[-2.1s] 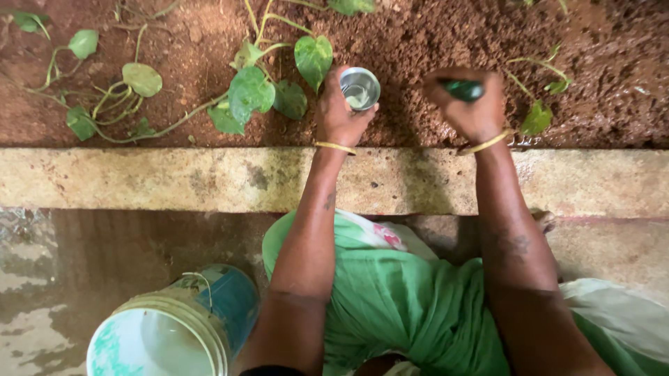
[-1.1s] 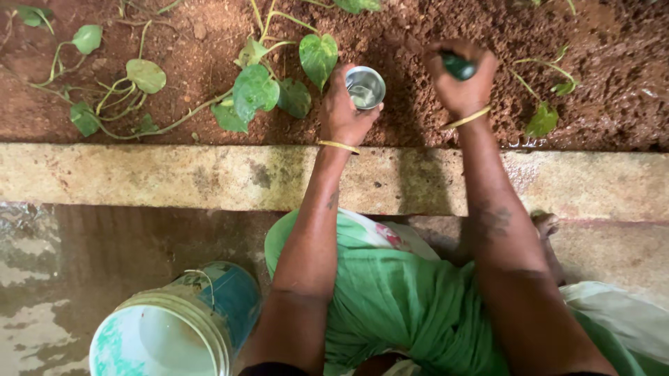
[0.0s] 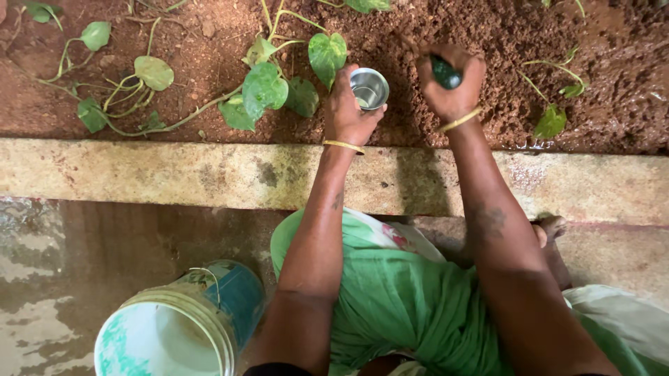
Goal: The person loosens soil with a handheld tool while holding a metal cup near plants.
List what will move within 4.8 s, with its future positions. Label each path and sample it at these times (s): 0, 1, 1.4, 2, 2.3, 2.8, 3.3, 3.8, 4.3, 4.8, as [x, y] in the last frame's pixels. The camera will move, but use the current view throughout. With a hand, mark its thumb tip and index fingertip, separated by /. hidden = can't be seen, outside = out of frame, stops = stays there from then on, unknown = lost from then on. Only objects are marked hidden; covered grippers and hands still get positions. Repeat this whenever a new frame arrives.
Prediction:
small steel cup: [367, 90] [367, 87] [376, 96] [383, 80] [380, 72] [378, 70] [384, 70] [386, 72] stops
green-handled digging tool: [441, 69] [471, 63] [443, 127] [491, 67] [467, 91] [482, 50] [512, 38] [522, 40] [492, 66] [490, 72]
left hand: [384, 106]/[353, 62] [384, 102]/[353, 65] [395, 108]/[360, 74] [404, 92]/[366, 59] [402, 83]/[365, 51] [401, 82]/[360, 47] [402, 85]/[367, 48] [405, 89]/[369, 48] stops
right hand: [432, 52]/[426, 47] [457, 54]/[453, 48] [433, 121]/[431, 111] [478, 53]/[472, 46] [454, 84]/[449, 75] [463, 31]/[457, 31] [486, 26]/[477, 23] [496, 27]/[484, 25] [472, 53]/[463, 53] [476, 56]/[465, 63]

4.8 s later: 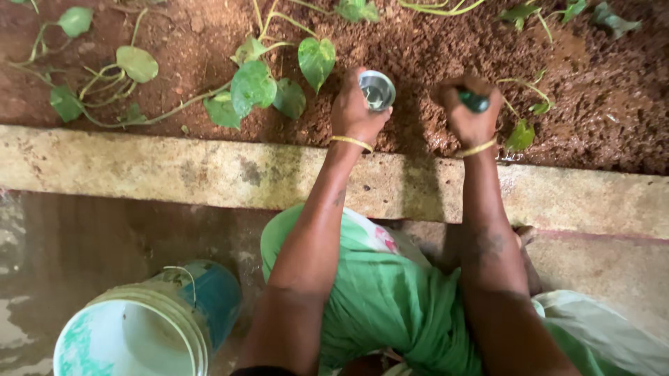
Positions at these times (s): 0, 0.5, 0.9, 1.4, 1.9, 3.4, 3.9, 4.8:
small steel cup: [374, 91] [373, 91] [373, 89] [374, 87] [370, 87] [357, 87] stops
green-handled digging tool: [468, 97] [466, 67] [480, 60] [478, 87] [441, 90] [431, 63] [443, 80] [416, 80]
left hand: [389, 108]/[360, 65] [389, 107]/[360, 65] [388, 106]/[357, 64] [388, 104]/[357, 62] [386, 105]/[355, 64] [372, 103]/[338, 62] [367, 99]/[329, 63] [370, 101]/[339, 63]
right hand: [456, 81]/[446, 86] [449, 55]/[445, 54] [456, 47]/[450, 48] [448, 72]/[440, 79] [431, 78]/[424, 80] [410, 55]/[405, 54] [418, 74]/[414, 77] [407, 64]/[401, 63]

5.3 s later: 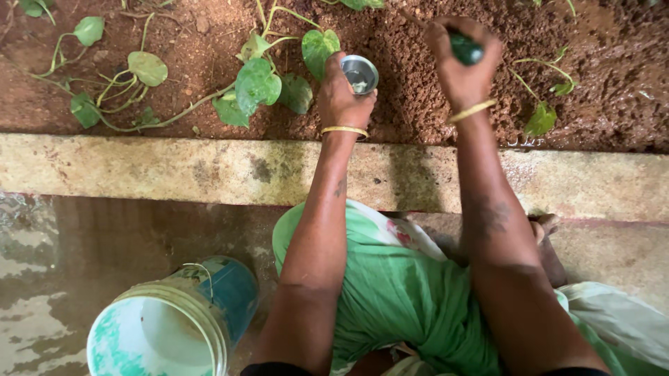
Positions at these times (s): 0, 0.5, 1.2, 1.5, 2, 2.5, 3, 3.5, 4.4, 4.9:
green-handled digging tool: [460, 45] [480, 71] [498, 58] [457, 80] [456, 74] [492, 63] [507, 58] [494, 80] [475, 63] [434, 88]
left hand: [374, 94]/[337, 52] [376, 95]/[343, 56] [377, 97]/[346, 56] [377, 97]/[350, 59] [378, 98]/[350, 57] [380, 99]/[349, 57] [382, 100]/[351, 57] [382, 99]/[354, 57] [381, 94]/[340, 51] [381, 101]/[356, 50]
right hand: [432, 36]/[427, 37] [448, 60]/[440, 65] [468, 45]/[472, 54] [442, 71]/[436, 69] [447, 58]/[439, 54] [473, 43]/[467, 42] [484, 37]/[479, 38] [470, 63]/[462, 71] [460, 39]/[455, 42] [436, 67]/[425, 80]

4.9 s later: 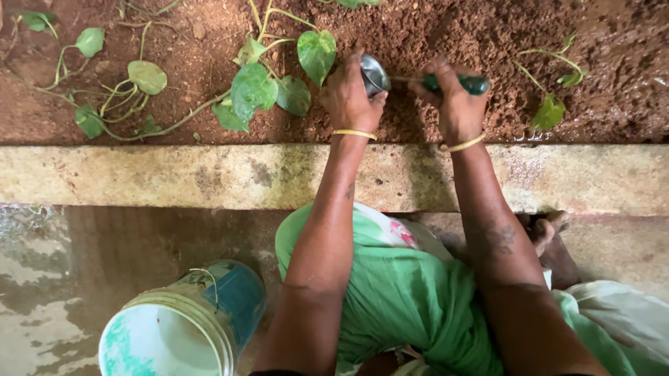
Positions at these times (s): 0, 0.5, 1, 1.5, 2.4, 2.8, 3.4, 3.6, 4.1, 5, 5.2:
small steel cup: [372, 76] [364, 75] [365, 72] [357, 62] [349, 56] [342, 57] [332, 56] [330, 55] [330, 56] [352, 69] [360, 69]
green-handled digging tool: [439, 82] [457, 78] [494, 58] [440, 93] [451, 63] [478, 61] [467, 89] [421, 74] [445, 65] [425, 97] [473, 74]
left hand: [386, 98]/[357, 47] [376, 96]/[349, 47] [380, 92]/[350, 44] [376, 79]/[334, 38] [373, 73]/[328, 37] [369, 72]/[323, 37] [362, 64]/[313, 38] [359, 64]/[310, 37] [359, 64]/[309, 36] [368, 92]/[341, 38] [370, 91]/[349, 38]
right hand: [439, 61]/[430, 74] [471, 48]/[457, 65] [503, 33]/[494, 47] [431, 74]/[425, 91] [429, 42]/[433, 44] [455, 42]/[450, 44] [433, 71]/[428, 79] [400, 58]/[399, 58] [412, 55]/[409, 61] [406, 84]/[401, 91] [443, 56]/[437, 66]

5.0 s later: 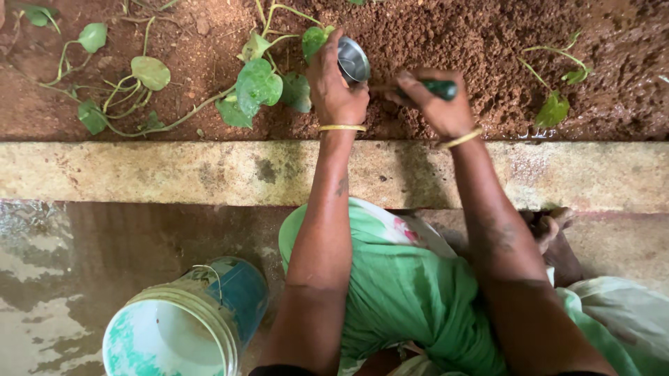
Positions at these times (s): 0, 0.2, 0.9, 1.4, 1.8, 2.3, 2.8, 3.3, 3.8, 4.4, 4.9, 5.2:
small steel cup: [350, 61] [358, 60] [360, 61] [362, 61] [368, 62] [356, 53] [357, 53] [360, 55] [357, 58] [356, 52] stops
green-handled digging tool: [424, 88] [474, 62] [456, 69] [447, 57] [476, 79] [433, 101] [415, 87] [415, 82] [418, 74] [439, 66] [475, 60] [422, 97]
left hand: [367, 84]/[337, 29] [369, 82]/[345, 28] [359, 87]/[350, 30] [365, 87]/[354, 29] [370, 86]/[359, 30] [365, 78]/[330, 23] [364, 75]/[339, 24] [363, 79]/[344, 24] [355, 76]/[343, 27] [358, 75]/[341, 23] [363, 74]/[342, 28] [364, 74]/[344, 25]
right hand: [405, 75]/[400, 82] [443, 44]/[437, 55] [436, 46]/[428, 61] [423, 40]/[425, 37] [444, 66]/[442, 70] [415, 87]/[412, 84] [407, 67]/[400, 69] [408, 63]/[403, 69] [406, 56]/[402, 56] [417, 51]/[414, 51] [450, 47]/[445, 49] [399, 96]/[397, 102]

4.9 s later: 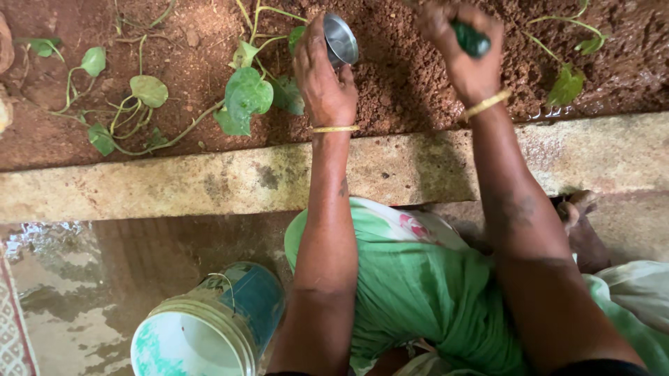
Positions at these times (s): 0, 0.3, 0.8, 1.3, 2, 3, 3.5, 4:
small steel cup: [339, 40] [340, 40] [340, 42] [342, 47] [345, 52] [339, 42] [342, 43] [346, 47]
green-handled digging tool: [463, 34] [411, 82] [407, 72] [464, 56] [447, 68] [406, 45] [439, 12] [447, 35]
left hand: [350, 64]/[316, 21] [351, 63]/[317, 18] [349, 64]/[320, 22] [353, 70]/[322, 23] [356, 76]/[321, 30] [349, 70]/[313, 25] [352, 71]/[320, 22] [356, 72]/[322, 26]
right hand: [433, 24]/[429, 27] [386, 84]/[385, 90] [385, 70]/[381, 70] [448, 31]/[443, 32] [433, 41]/[429, 43] [387, 28]/[383, 32] [417, 4]/[414, 3] [421, 24]/[417, 26]

